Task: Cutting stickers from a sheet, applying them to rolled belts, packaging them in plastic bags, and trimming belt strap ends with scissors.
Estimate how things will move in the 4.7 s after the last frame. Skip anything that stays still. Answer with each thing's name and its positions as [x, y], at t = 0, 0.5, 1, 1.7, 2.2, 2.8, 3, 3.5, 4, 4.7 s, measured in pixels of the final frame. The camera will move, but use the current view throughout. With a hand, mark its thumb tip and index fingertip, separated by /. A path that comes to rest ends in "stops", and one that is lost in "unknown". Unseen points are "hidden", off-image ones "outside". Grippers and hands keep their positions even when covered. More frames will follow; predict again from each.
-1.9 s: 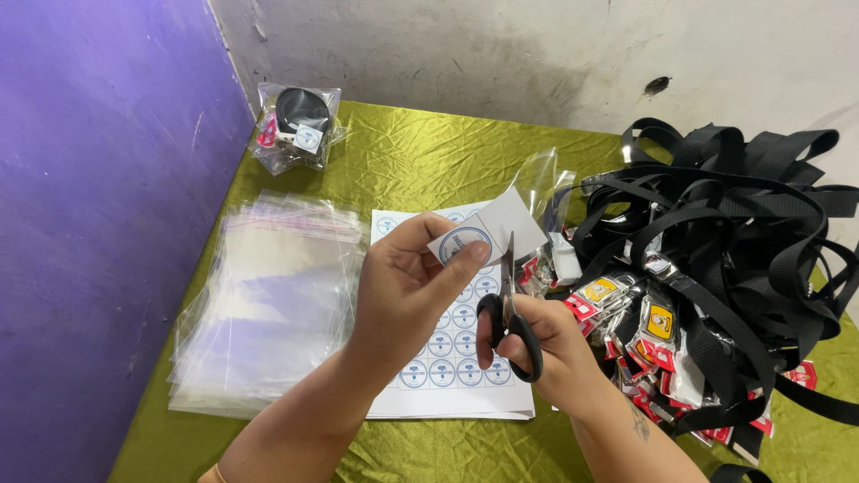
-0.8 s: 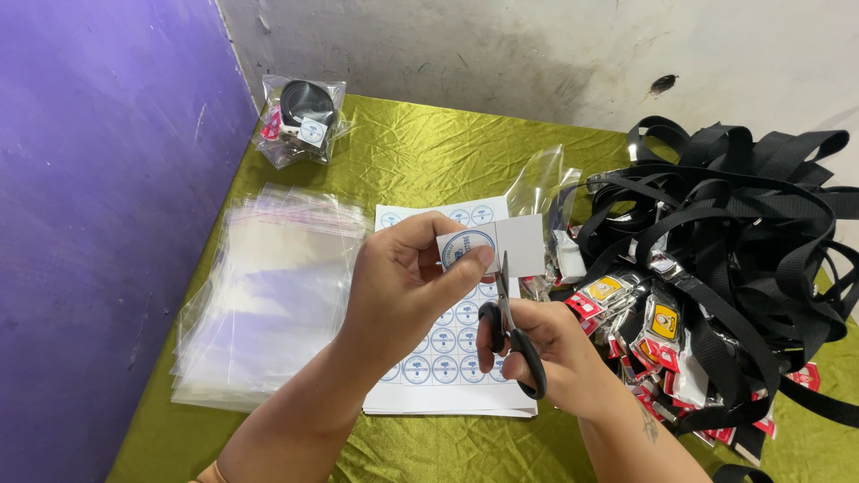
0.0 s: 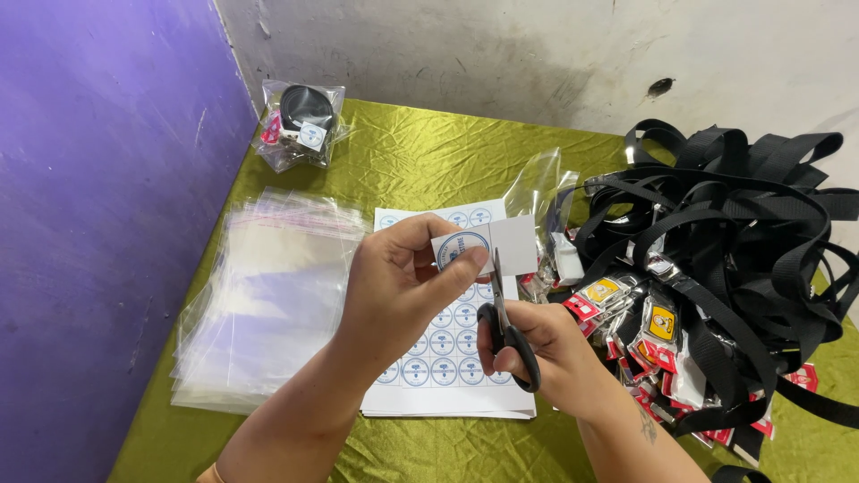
black-handled scissors: [502, 314] [501, 311] [500, 311] [498, 315] [503, 318] [510, 317] [510, 317] [514, 318] [514, 310] [543, 301]
sticker with round blue logo: [462, 252] [462, 254] [463, 255] [456, 262] [461, 266] [466, 272] [466, 271] [468, 274] [468, 268] [478, 319]
blank white paper piece: [514, 244] [513, 246] [513, 245] [506, 250] [511, 255] [517, 262] [517, 260] [519, 265] [519, 259] [503, 372]
left hand: [483, 257]/[466, 268] [482, 257]/[465, 268] [485, 258]/[461, 270] [473, 250]/[460, 268] [480, 255]/[465, 269] [486, 261]/[474, 272] [486, 261]/[474, 275] [488, 264]/[476, 279] [487, 258]/[472, 269] [491, 325]/[485, 331]
right hand: [508, 360]/[490, 363] [500, 355]/[491, 359] [496, 350]/[492, 354] [486, 361]/[488, 358] [486, 363]/[488, 357] [478, 354]/[493, 358] [477, 353]/[491, 357] [491, 357]/[494, 357] [486, 345]/[494, 355] [522, 318]/[534, 317]

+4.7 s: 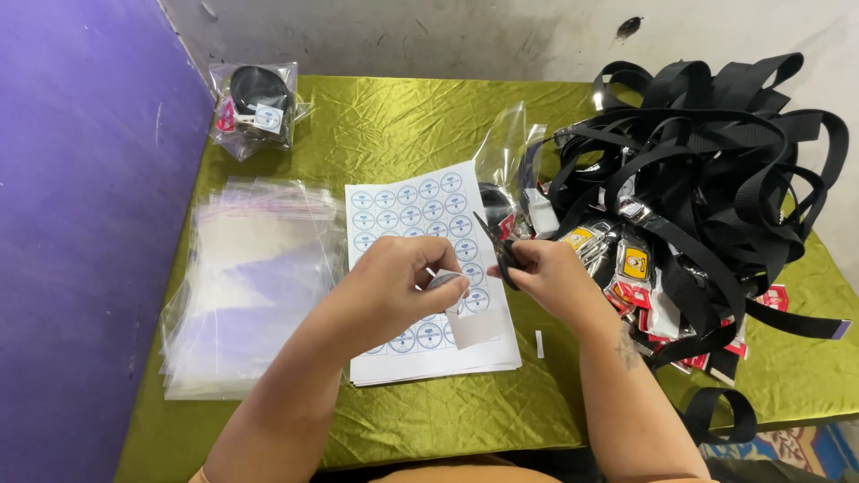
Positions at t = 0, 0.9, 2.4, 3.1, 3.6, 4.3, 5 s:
black-handled scissors: [501, 252] [499, 266] [501, 317] stops
sticker with round blue logo: [444, 279] [427, 273] [430, 271] [404, 240] [539, 191] [477, 177] [492, 180]
blank white paper piece: [474, 326] [486, 360] stops
clear bag with rolled black belt: [498, 204] [498, 204] [524, 181] [420, 259] [416, 257] [423, 246] [401, 215]
left hand: [457, 282]/[453, 289] [441, 269]/[438, 273] [438, 261]/[438, 264] [393, 241]/[399, 231] [384, 248]/[352, 231] [391, 252]/[370, 243] [378, 231]/[411, 224]
right hand: [498, 275]/[509, 273] [505, 289]/[515, 272] [580, 159]/[602, 135] [475, 240]/[481, 226] [546, 196]/[545, 196] [488, 174]/[492, 174] [506, 174]/[513, 177]

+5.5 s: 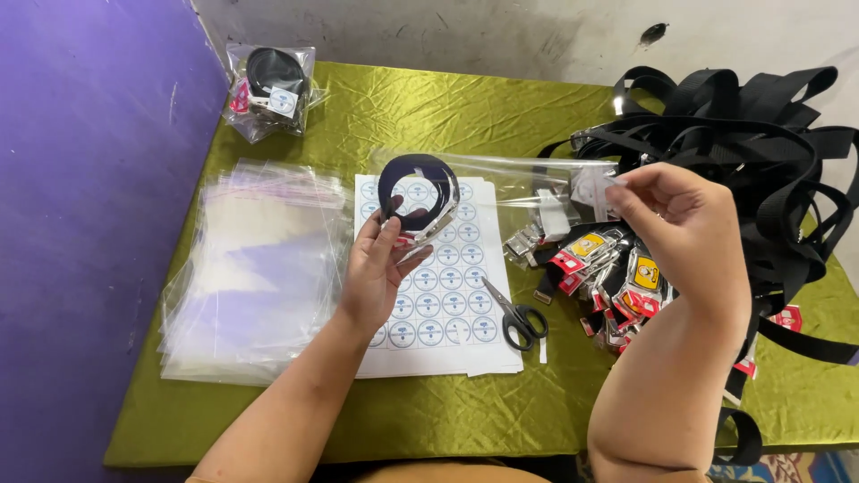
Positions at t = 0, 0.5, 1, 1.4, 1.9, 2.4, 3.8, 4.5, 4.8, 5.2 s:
sticker with round blue logo: [599, 192] [592, 210] [548, 249] [495, 250] [463, 265] [463, 266] [470, 247] [464, 257] [457, 258] [453, 259]
clear bag with rolled black belt: [419, 196] [427, 205] [443, 217] [452, 222] [450, 231] [450, 230] [437, 224] stops
left hand: [393, 223]/[399, 209] [402, 225]/[406, 211] [414, 230]/[423, 231] [427, 240]/[428, 223] [437, 250]/[429, 229] [437, 250]/[430, 229] [430, 243]/[418, 220] [434, 245]/[421, 223] stops
right hand: [613, 190]/[617, 195] [613, 206]/[613, 217] [566, 247]/[560, 257] [500, 247]/[496, 246] [476, 266]/[469, 253] [481, 262]/[475, 257] [484, 257]/[472, 227] [479, 250]/[471, 237] [473, 254]/[467, 241] [471, 256]/[464, 243]

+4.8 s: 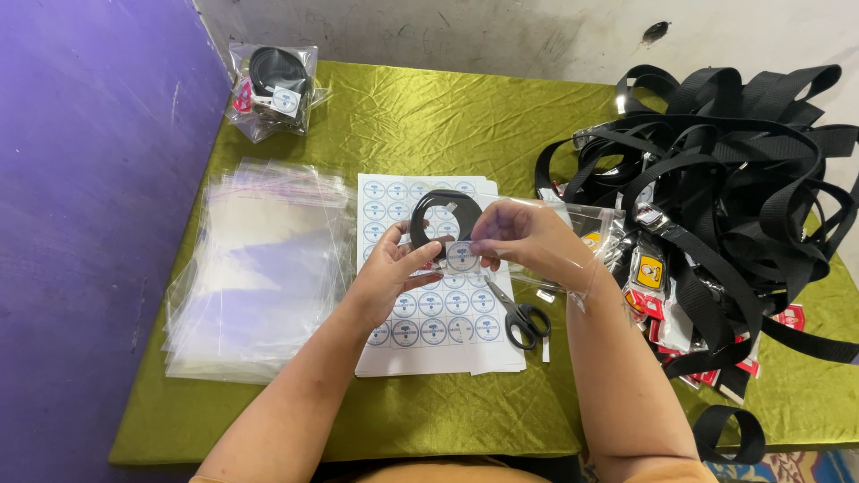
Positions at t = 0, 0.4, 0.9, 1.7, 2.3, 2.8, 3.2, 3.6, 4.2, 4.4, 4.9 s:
sticker with round blue logo: [462, 255] [457, 256] [456, 253] [435, 215] [484, 245] [483, 249] [476, 248] [477, 245] [472, 252] [475, 252] [477, 264]
clear bag with rolled black belt: [446, 225] [447, 225] [440, 219] [389, 198] [449, 253] [444, 255] [438, 252] [437, 244] [434, 249] [437, 249] [439, 260]
left hand: [439, 243]/[428, 223] [441, 247]/[428, 225] [440, 248]/[422, 219] [383, 219]/[369, 199] [416, 222]/[418, 206] [396, 217]/[401, 219] [402, 216]/[398, 211] [394, 213]/[397, 211] [392, 208]/[398, 210] [390, 210]/[395, 213] [390, 216]/[380, 202]
right hand: [478, 251]/[471, 238] [475, 253]/[468, 240] [494, 231]/[476, 220] [485, 193]/[480, 196] [508, 206]/[506, 211] [509, 212]/[508, 215] [505, 214]/[502, 215] [499, 218]/[497, 214] [504, 215]/[500, 213] [505, 212]/[501, 212] [505, 222]/[510, 207]

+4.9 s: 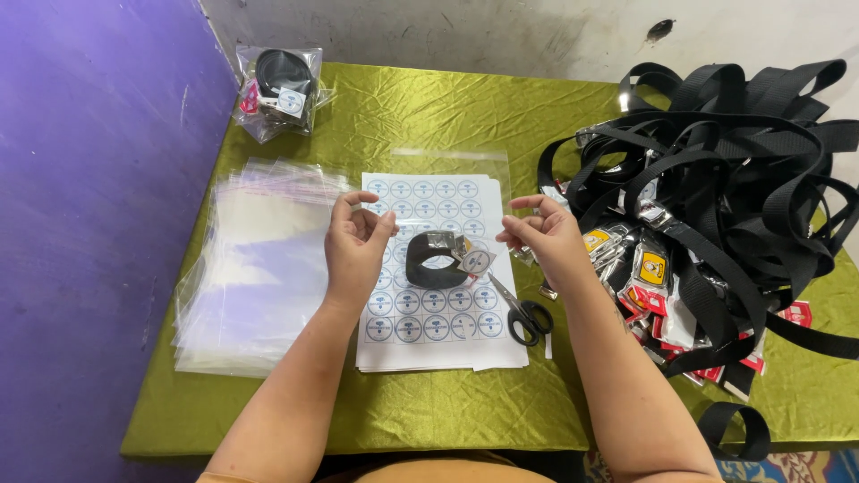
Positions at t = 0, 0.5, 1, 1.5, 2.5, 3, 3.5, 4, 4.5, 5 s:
sticker with round blue logo: [476, 262] [478, 269] [476, 261] [471, 298] [418, 153] [383, 131] [374, 116] [369, 90] stops
clear bag with rolled black belt: [439, 258] [440, 265] [438, 261] [432, 286] [402, 119] [374, 114] [370, 108] [362, 84] stops
left hand: [390, 214]/[381, 200] [421, 235]/[403, 239] [422, 257]/[410, 225] [429, 243]/[425, 231] [394, 130]/[379, 120] [359, 109]/[350, 97] [382, 145]/[394, 120] [372, 119]/[384, 99] [431, 157]/[432, 115] [494, 295]/[495, 259]
right hand: [504, 220]/[509, 205] [507, 236]/[498, 227] [482, 245]/[485, 244] [461, 277]/[454, 274] [488, 216]/[472, 213] [483, 220]/[464, 220] [478, 220]/[459, 222] [479, 222]/[458, 225] [463, 241]/[459, 228] [627, 162]/[604, 142]

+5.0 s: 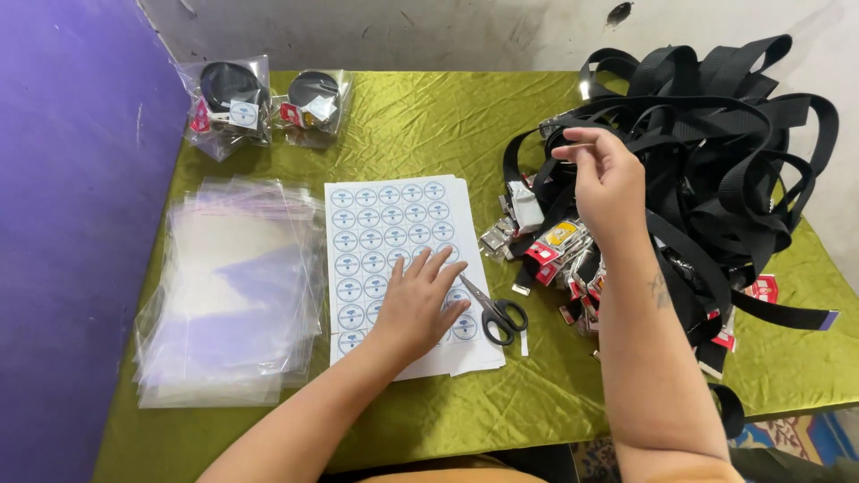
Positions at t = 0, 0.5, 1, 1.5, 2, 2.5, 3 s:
black webbing belt with tagged buckle: [513, 152] [519, 144] [561, 103] [464, 149] [445, 185] [470, 82] [503, 91]
left hand: [465, 300]/[463, 264] [460, 295]/[461, 274] [458, 283]/[456, 245] [485, 210]/[444, 123] [469, 225]/[465, 192] [393, 207]/[338, 129] [442, 220]/[408, 143]
right hand: [582, 158]/[557, 140] [514, 155]/[509, 134] [560, 125]/[583, 99] [474, 206]/[474, 160] [492, 200]/[493, 167] [600, 108]/[553, 118] [441, 224]/[415, 211]

